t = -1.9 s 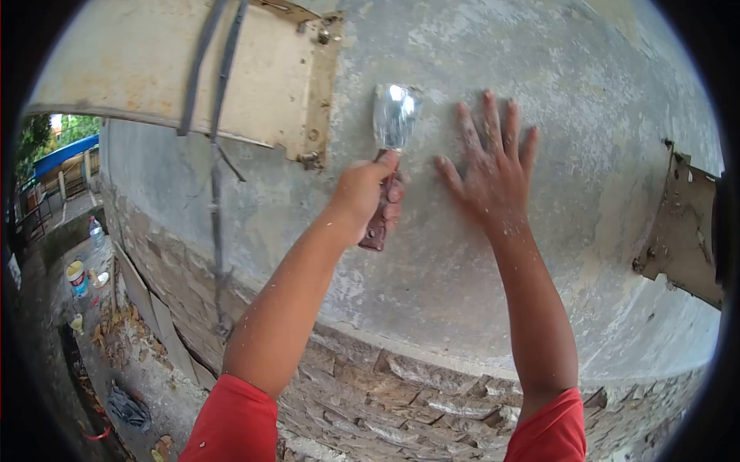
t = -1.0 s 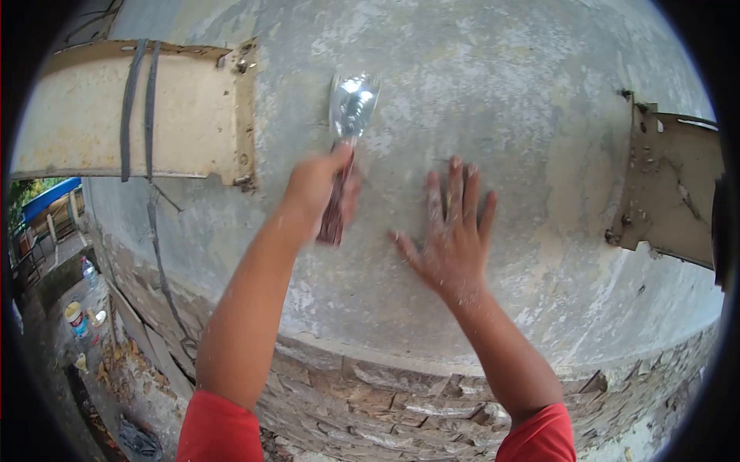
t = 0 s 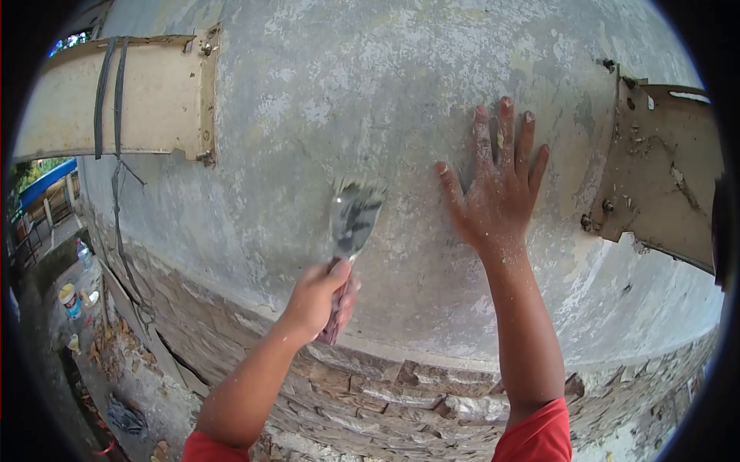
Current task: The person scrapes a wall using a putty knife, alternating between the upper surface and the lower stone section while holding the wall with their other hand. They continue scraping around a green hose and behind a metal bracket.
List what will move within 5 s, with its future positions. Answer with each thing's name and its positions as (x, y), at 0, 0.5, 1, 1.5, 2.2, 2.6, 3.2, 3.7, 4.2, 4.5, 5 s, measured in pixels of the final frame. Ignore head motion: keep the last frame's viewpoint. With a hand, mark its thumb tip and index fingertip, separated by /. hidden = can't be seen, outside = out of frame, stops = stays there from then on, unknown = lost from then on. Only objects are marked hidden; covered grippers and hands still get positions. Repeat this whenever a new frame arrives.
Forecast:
putty knife with dark red handle: (345, 256) (322, 252) (231, 136) (221, 84) (222, 96) (219, 128) (231, 28) outside (291, 18) (305, 184) (321, 177)
left hand: (349, 244)/(357, 277) (324, 241)/(327, 274) (233, 123)/(242, 146) (223, 76)/(230, 97) (228, 83)/(230, 108) (226, 103)/(228, 128) (237, 12)/(235, 27) outside (301, 9)/(295, 29) (313, 182)/(311, 211) (315, 180)/(341, 203)
right hand: (447, 161)/(481, 107) (451, 166)/(481, 112) (445, 168)/(483, 118) (344, 108)/(386, 50) (314, 98)/(336, 37) (310, 101)/(333, 37) (311, 99)/(332, 39) (316, 95)/(331, 39) (331, 149)/(369, 101) (369, 268)/(410, 227) (278, 255)/(383, 178)

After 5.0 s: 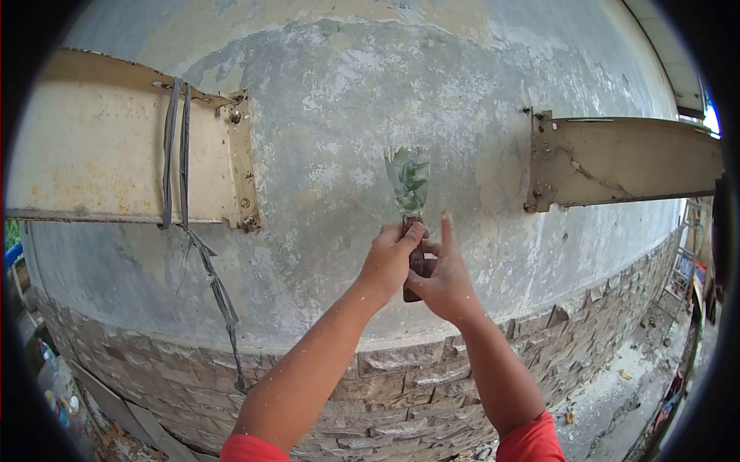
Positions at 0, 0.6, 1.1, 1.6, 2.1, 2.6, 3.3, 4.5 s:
putty knife with dark red handle: (412, 219) (480, 175) (472, 114) (492, 147) (502, 203) (527, 199) (536, 173) (424, 99)
left hand: (413, 221)/(420, 232) (385, 165)/(359, 115) (384, 130)/(355, 79) (373, 130)/(348, 83) (370, 135)/(349, 89) unknown
right hand: (402, 270)/(444, 213) (477, 182)/(486, 188) (463, 111)/(483, 125) (488, 147)/(498, 156) (500, 208)/(505, 209) (525, 204)/(530, 210) (533, 182)/(537, 186) (432, 108)/(439, 115)

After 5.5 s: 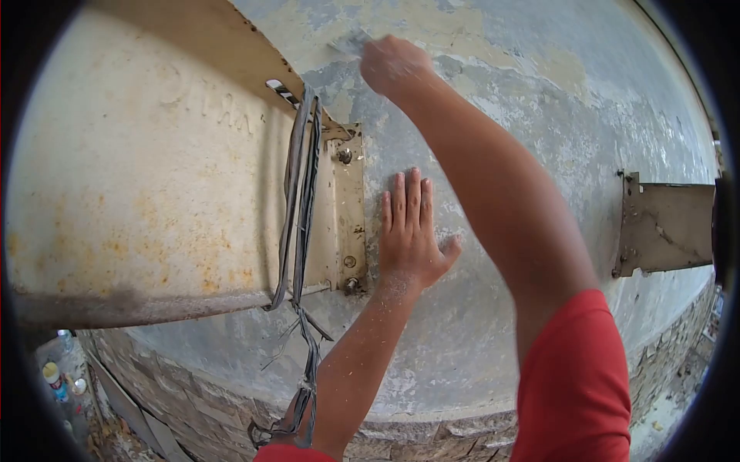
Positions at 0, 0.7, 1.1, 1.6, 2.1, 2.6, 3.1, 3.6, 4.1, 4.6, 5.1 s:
putty knife with dark red handle: (368, 50) (389, 120) (363, 89) (519, 358) (545, 355) (589, 305) (603, 331) (599, 371) (604, 377) (621, 359) (638, 281)
left hand: (450, 232)/(421, 177) (444, 246)/(419, 194) (440, 249)/(415, 197) (447, 253)/(419, 206) (446, 256)/(419, 211) (521, 311)/(517, 269) (530, 310)/(537, 276) (539, 351)/(545, 323) (533, 358)/(548, 328) (577, 359)/(581, 336) (616, 333)/(619, 306)
right hand: (372, 66)/(377, 69) (398, 129)/(394, 125) (373, 99)/(381, 105) (513, 367)/(530, 348) (539, 365)/(554, 348) (586, 315)/(591, 307) (599, 343)/(606, 327) (596, 378)/(602, 368) (602, 382)/(607, 375) (619, 366)/(624, 355) (639, 288)/(639, 278)

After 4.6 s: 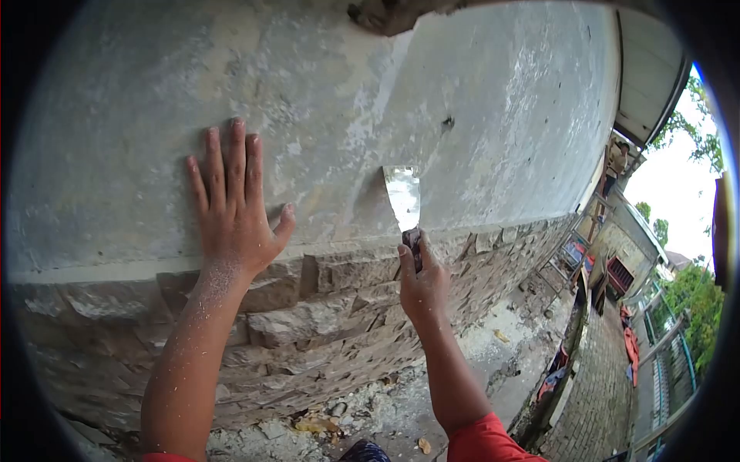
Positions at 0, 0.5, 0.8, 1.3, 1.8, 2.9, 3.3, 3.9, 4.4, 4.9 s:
putty knife with dark red handle: (410, 233) (450, 83) (464, 42) (493, 37) (473, 56) (426, 66) (431, 66) (432, 78) (478, 46) (476, 18)
left hand: (277, 202)/(249, 133) (394, 177)/(395, 114) (393, 171)/(393, 114) (390, 172)/(391, 114) (370, 180)/(366, 123) (372, 181)/(384, 122) (384, 174)/(393, 115) (394, 171)/(401, 114) stops
right hand: (404, 247)/(421, 230) (453, 96)/(457, 88) (469, 71)/(468, 52) (496, 60)/(489, 58) (475, 86)/(471, 71) (436, 43)/(409, 69) (441, 51)/(417, 79) (438, 63)/(415, 94) (481, 29)/(462, 51) outside/(470, 22)

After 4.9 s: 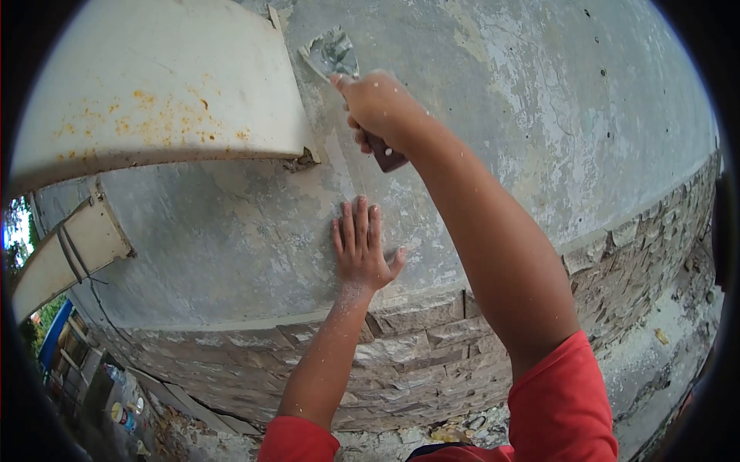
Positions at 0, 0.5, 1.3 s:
putty knife with dark red handle: (351, 92) (316, 59) (364, 112)
left hand: (398, 245)/(372, 205) (404, 228)/(381, 186) (416, 212)/(394, 162)
right hand: (335, 68)/(347, 104) (299, 43)/(307, 81) (350, 102)/(360, 131)

